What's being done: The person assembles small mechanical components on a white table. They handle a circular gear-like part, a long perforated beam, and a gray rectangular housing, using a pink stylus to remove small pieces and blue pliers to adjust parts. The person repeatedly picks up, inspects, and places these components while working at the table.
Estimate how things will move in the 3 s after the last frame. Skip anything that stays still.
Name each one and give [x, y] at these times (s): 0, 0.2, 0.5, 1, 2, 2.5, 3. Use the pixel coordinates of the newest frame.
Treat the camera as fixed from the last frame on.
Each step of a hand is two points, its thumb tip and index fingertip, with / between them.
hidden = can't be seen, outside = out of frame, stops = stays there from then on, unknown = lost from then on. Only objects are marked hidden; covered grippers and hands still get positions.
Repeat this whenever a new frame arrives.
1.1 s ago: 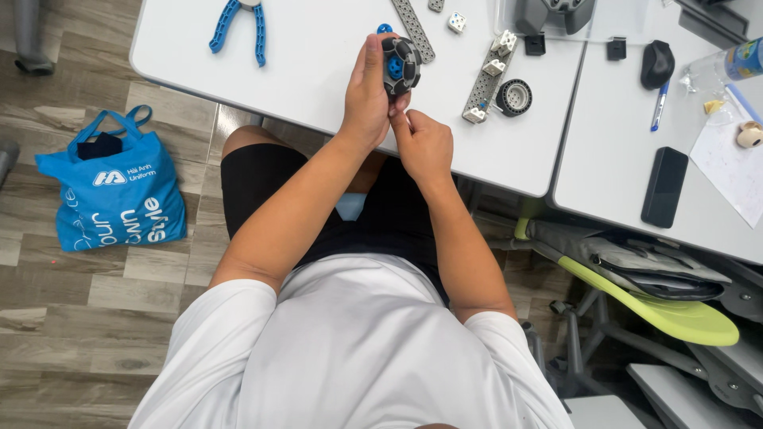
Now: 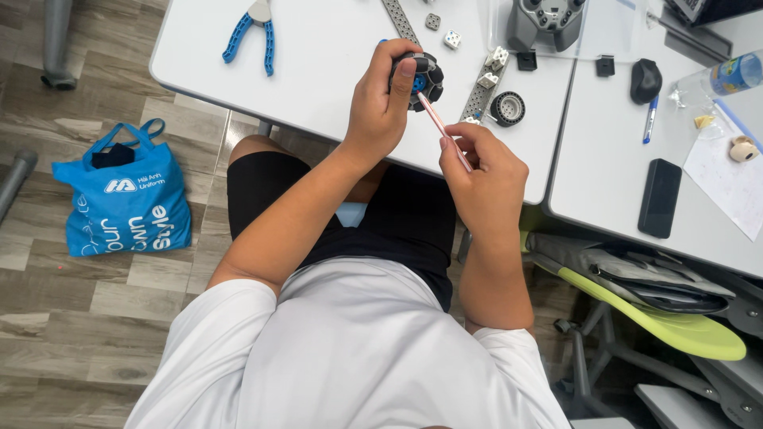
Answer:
pink stylus pen: [444, 131] [443, 128] [442, 127] [443, 121] [413, 90] [414, 86] [407, 89]
right hand: [445, 142]/[452, 127] [443, 139]/[449, 127] [444, 139]/[448, 128] [441, 136]/[446, 124] [402, 111]/[409, 104] [406, 108]/[411, 99] [409, 113]/[417, 97]

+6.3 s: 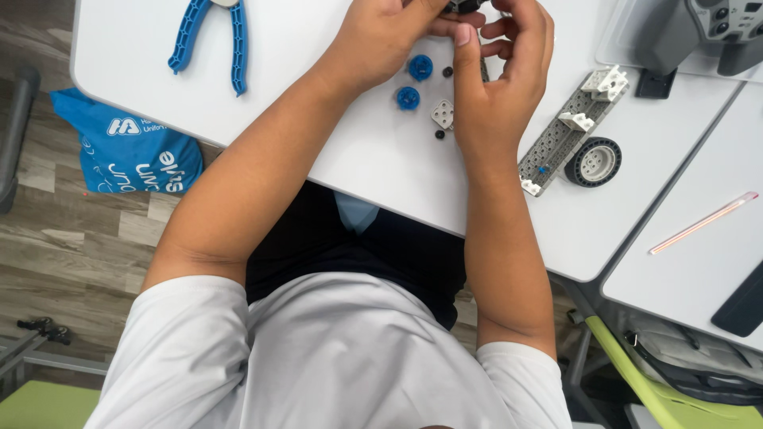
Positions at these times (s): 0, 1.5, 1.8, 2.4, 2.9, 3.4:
black and gray omni wheel: [463, 5] [467, 12] [509, 101] [637, 224] [637, 215] [634, 215]
left hand: outside [447, 4]/[447, 6] [458, 87]/[461, 29] [440, 19]/[420, 16] [458, 28]/[457, 7] [459, 33]/[455, 19]
right hand: [461, 32]/[488, 9] [465, 64]/[502, 33] [516, 105]/[534, 94] [635, 225]/[651, 236] [635, 212]/[645, 224] [630, 212]/[646, 221]

